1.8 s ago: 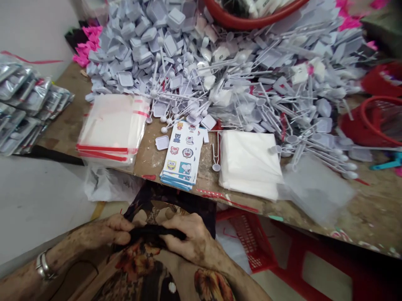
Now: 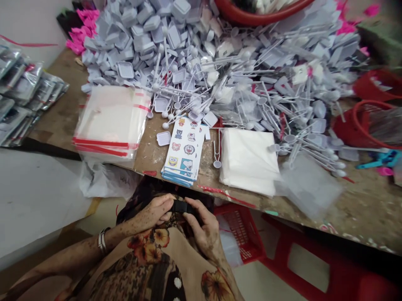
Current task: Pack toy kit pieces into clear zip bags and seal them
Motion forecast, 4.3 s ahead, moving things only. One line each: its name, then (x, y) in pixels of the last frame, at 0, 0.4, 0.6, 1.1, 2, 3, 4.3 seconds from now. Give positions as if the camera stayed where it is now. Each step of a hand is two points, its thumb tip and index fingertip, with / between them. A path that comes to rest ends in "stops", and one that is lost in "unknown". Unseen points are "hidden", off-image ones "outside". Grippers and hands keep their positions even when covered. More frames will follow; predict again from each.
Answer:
left hand: (175, 200)/(175, 209) (172, 201)/(167, 209) (173, 201)/(167, 208) (177, 201)/(172, 209) (179, 208)/(174, 212) (126, 231)/(129, 232) (162, 208)/(162, 209)
right hand: (188, 213)/(184, 202) (182, 225)/(183, 202) (190, 226)/(188, 229) (187, 216)/(186, 223) (193, 218)/(190, 211) (171, 223)/(168, 208) (176, 213)/(176, 201)

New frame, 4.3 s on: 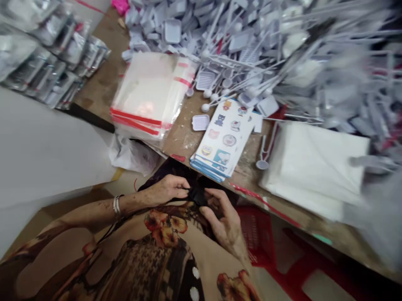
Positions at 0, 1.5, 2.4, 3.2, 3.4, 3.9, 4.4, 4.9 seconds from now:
left hand: (189, 195)/(188, 195) (195, 198)/(188, 193) (187, 200)/(192, 200) (207, 144)/(208, 138) (209, 143)/(213, 138) (202, 148)/(220, 149) (213, 148)/(213, 153) (212, 147)/(207, 152)
right hand: (203, 204)/(204, 192) (228, 234)/(224, 237) (228, 231)/(220, 221) (232, 172)/(233, 160) (235, 170)/(233, 160) (243, 173)/(234, 161) (242, 161)/(242, 152) (241, 161)/(246, 155)

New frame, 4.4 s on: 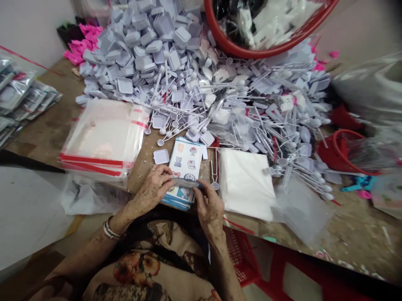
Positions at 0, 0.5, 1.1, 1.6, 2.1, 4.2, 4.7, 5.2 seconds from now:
cartoon sticker sheet with blue border: (186, 166) (186, 166) (185, 166) (189, 169) (185, 166) (186, 167) (186, 168) (191, 144)
white paper sheet: (247, 180) (247, 180) (247, 180) (247, 180) (247, 180) (251, 179) (270, 190) (200, 182)
left hand: (173, 181)/(175, 184) (172, 180)/(169, 185) (170, 178)/(167, 178) (174, 180)/(180, 175) (177, 186)/(188, 180) (179, 187)/(189, 180) (188, 186)/(196, 184) (179, 167)/(197, 162)
right hand: (197, 189)/(196, 181) (197, 188)/(200, 182) (195, 184)/(192, 178) (180, 199)/(183, 182) (260, 219)/(257, 203) (260, 208)/(256, 207) (321, 223)/(328, 211) (226, 207)/(216, 197)

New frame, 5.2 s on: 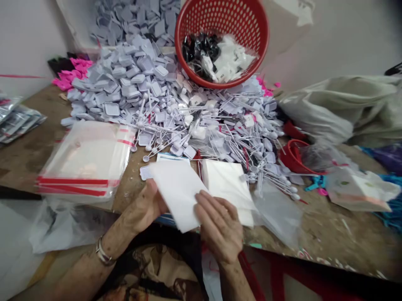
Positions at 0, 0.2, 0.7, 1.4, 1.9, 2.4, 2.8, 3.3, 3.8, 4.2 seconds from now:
cartoon sticker sheet with blue border: (171, 159) (171, 159) (171, 159) (171, 159) (171, 192) (171, 193) (171, 192) (170, 192) (171, 189) (169, 186)
white paper sheet: (180, 192) (183, 181) (186, 181) (183, 172) (171, 174) (172, 178) (174, 175) (179, 164) (173, 176) (170, 175)
left hand: (159, 180)/(178, 174) (171, 173)/(168, 161) (176, 175)/(178, 167) (155, 182)/(153, 175) (170, 203)/(174, 190) (165, 208)/(176, 199) (166, 207)/(177, 198) (168, 209)/(178, 200) (169, 202)/(174, 192) (171, 199)/(173, 196)
right hand: (206, 214)/(195, 205) (197, 213)/(194, 202) (207, 190)/(206, 179) (198, 179)/(197, 176) (185, 185)/(184, 188) (189, 186)/(187, 184) (188, 186)/(189, 186) (192, 174)/(194, 166) (187, 182)/(190, 169) (181, 199)/(175, 197)

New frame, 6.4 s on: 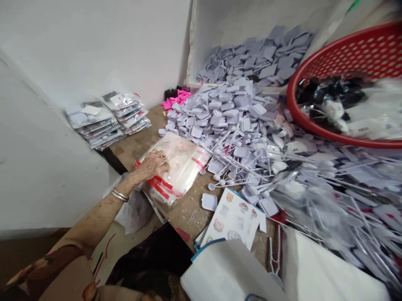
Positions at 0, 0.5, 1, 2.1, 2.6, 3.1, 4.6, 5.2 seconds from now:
cartoon sticker sheet with blue border: hidden (187, 268) (213, 255) outside (251, 300) (264, 298) (264, 261) (278, 261)
white paper sheet: hidden (191, 285) (212, 267) outside (249, 282) (264, 277) (256, 231) (271, 234)
clear zip bag with red strip: (174, 163) (196, 189) (234, 222) (246, 234) (255, 257) (261, 257) (260, 237) (275, 241)
left hand: (168, 168)/(166, 165) (208, 188)/(201, 186) (222, 213)/(232, 211) (215, 227)/(237, 224) (217, 241)/(242, 233) (226, 251)/(257, 252) (261, 247)/(266, 244) (271, 268)/(283, 264)

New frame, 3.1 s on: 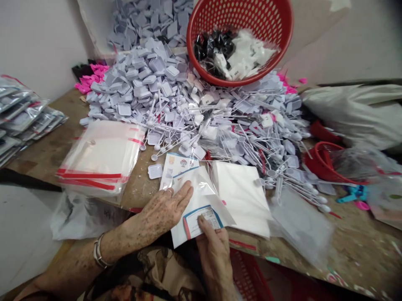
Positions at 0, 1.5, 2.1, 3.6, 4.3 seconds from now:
cartoon sticker sheet with blue border: (199, 217) (197, 193) (203, 188) hidden (186, 183)
white paper sheet: (197, 204) (189, 176) (197, 173) hidden (178, 170)
clear zip bag with red strip: (192, 192) (188, 180) (194, 177) (186, 181) (181, 180)
left hand: (173, 203)/(191, 191) (192, 185)/(196, 181) (198, 196)/(204, 188) (174, 172)/(157, 152) (178, 197)/(184, 188)
right hand: (201, 215)/(198, 206) (194, 197)/(192, 194) (200, 191)/(199, 193) unknown

